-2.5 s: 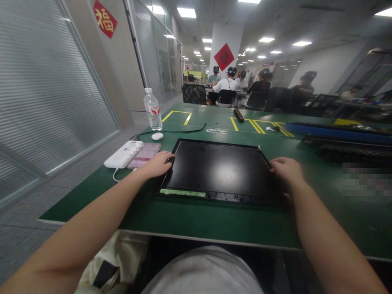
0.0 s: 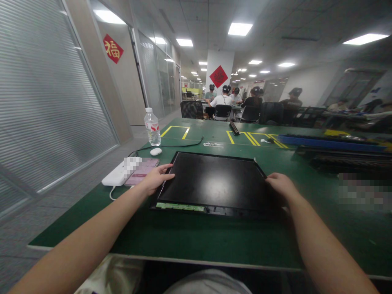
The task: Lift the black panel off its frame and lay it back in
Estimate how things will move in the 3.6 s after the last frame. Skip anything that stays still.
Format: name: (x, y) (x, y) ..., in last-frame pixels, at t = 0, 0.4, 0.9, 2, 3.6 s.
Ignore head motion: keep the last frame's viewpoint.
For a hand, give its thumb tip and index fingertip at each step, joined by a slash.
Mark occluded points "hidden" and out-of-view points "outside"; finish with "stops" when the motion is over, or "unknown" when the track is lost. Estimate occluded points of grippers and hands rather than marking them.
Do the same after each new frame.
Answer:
black glossy display panel: (216, 180) (216, 179) (216, 177) (218, 172) hidden
left hand: (176, 176)/(174, 165) (177, 177)/(177, 166) (177, 174)/(177, 163) (175, 169)/(175, 155) (170, 179)/(178, 172)

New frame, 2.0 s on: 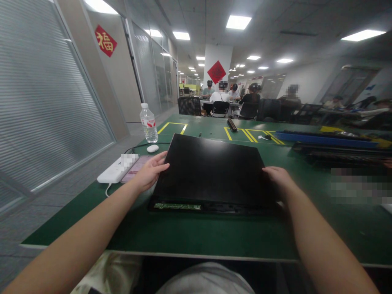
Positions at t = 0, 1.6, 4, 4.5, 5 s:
black glossy display panel: (216, 168) hidden (280, 157) (248, 153) (227, 160)
left hand: (172, 166)/(172, 152) (167, 176)/(176, 169) (169, 174)/(175, 171) (172, 163)/(173, 158) (172, 166)/(171, 156)

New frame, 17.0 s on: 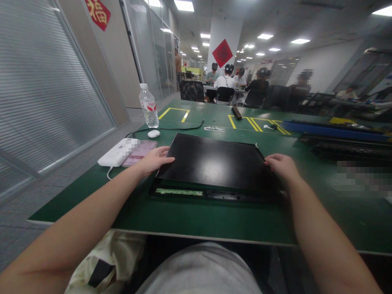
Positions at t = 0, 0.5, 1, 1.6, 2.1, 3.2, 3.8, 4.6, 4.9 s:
left hand: (177, 162)/(177, 150) (177, 162)/(175, 151) (177, 162)/(173, 150) (177, 162)/(174, 150) (177, 162)/(173, 151) (177, 160)/(174, 153) (176, 163)/(173, 157) (178, 167)/(179, 155) (178, 179)/(183, 169)

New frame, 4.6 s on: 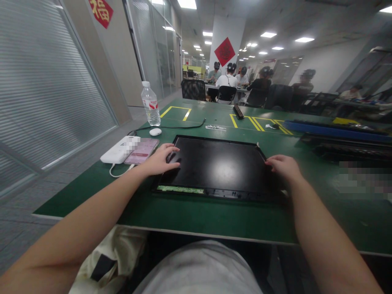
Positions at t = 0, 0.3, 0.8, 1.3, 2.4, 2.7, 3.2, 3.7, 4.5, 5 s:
left hand: (180, 165)/(180, 153) (180, 177)/(185, 167) (174, 185)/(187, 167) (174, 183)/(188, 168) (174, 159)/(172, 148) (171, 157)/(172, 149) (169, 157)/(171, 155) (167, 156)/(173, 153) (173, 148)/(171, 141) (178, 153)/(175, 143)

